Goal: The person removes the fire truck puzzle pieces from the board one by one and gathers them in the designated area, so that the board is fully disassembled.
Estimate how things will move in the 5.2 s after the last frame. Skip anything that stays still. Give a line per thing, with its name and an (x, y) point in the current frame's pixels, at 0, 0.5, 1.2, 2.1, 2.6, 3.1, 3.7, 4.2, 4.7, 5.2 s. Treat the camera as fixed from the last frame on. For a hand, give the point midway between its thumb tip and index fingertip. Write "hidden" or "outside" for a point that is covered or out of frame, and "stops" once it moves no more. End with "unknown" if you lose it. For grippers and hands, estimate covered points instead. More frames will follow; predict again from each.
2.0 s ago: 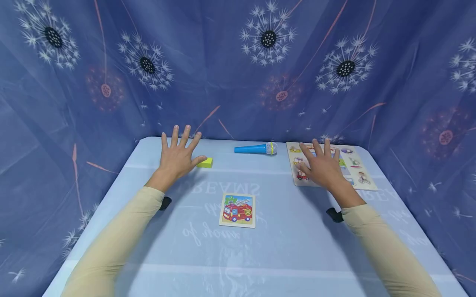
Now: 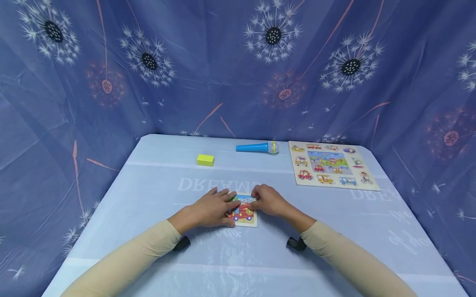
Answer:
blue sky and ladder corner puzzle piece: (250, 200) (250, 200) (251, 200) (257, 198) (310, 194) stops
right hand: (251, 205) (250, 204) (249, 204) (259, 199) (312, 196) (300, 191) (247, 209) stops

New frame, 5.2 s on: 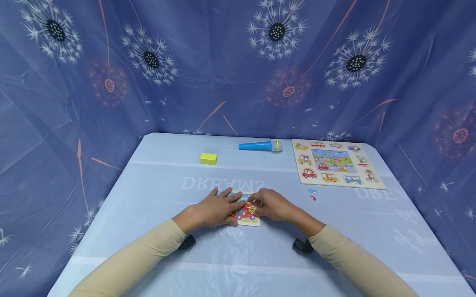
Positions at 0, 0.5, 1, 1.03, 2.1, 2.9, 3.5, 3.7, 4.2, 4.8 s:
red puzzle piece with yellow hose reel: (253, 210) (254, 207) (307, 205) (310, 206) hidden (315, 206) stops
right hand: (251, 211) (255, 209) (309, 208) (311, 208) (307, 201) (251, 219) stops

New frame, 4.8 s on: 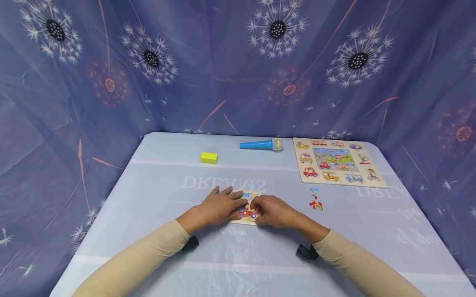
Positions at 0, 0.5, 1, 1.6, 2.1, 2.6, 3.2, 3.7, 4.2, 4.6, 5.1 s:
red rear wheel corner puzzle piece: (254, 215) (271, 221) (320, 218) stops
green and blue edge puzzle piece: (246, 196) (246, 196) (246, 196) (246, 196) (246, 196) (246, 196) (245, 195) (246, 195) (259, 193) (298, 187) (299, 190)
right hand: (254, 218) (273, 224) (323, 221) (320, 218) (274, 199) (247, 200) (245, 200) (244, 200) (262, 194) (301, 189) (302, 191)

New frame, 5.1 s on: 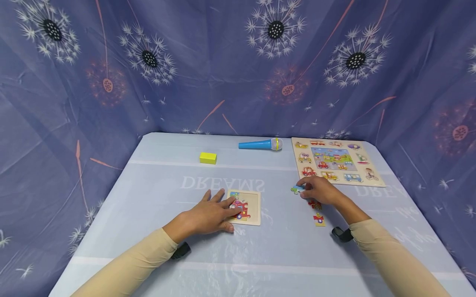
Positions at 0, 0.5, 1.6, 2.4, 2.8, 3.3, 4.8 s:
red and blue center puzzle piece: (242, 206) (242, 206) (240, 207) (240, 205) (253, 204) (302, 200) (299, 202)
right hand: (300, 191) (291, 188) (242, 209) (241, 208) (254, 204) (304, 200) (250, 216)

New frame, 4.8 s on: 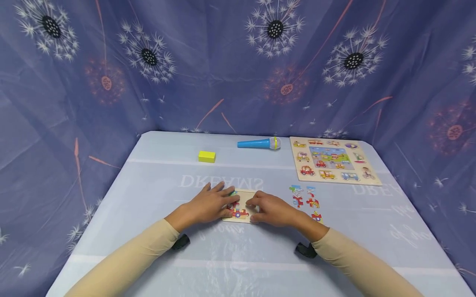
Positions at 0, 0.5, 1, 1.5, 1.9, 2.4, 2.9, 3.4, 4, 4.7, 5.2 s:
red front wheel edge puzzle piece: (239, 214) (239, 214) (239, 214) (252, 211) (296, 210) (301, 214) (299, 214) hidden hidden (300, 213) (300, 213)
left hand: (236, 208) (236, 209) (235, 209) (235, 209) (236, 209) (236, 209) (236, 208) (234, 208) (230, 223) stops
right hand: (249, 215) (243, 219) (242, 220) (255, 213) (298, 212) (304, 218) (301, 209) (272, 200) (238, 199) (233, 197) (232, 198)

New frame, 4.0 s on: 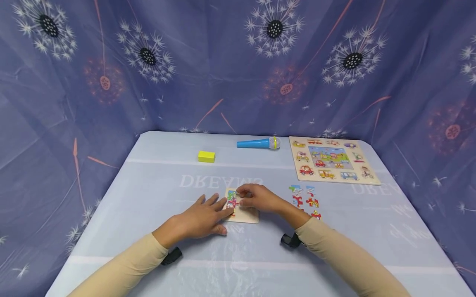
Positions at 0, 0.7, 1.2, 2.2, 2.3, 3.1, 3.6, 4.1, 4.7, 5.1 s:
green tree corner puzzle piece: (231, 194) (231, 194) (232, 194) (242, 191) (258, 186) (282, 185) stops
left hand: (230, 223) (230, 223) (230, 223) (230, 222) (232, 222) (235, 205) unknown
right hand: (238, 199) (232, 197) (232, 198) (243, 192) (260, 187) (279, 185) (236, 206) (237, 208) stops

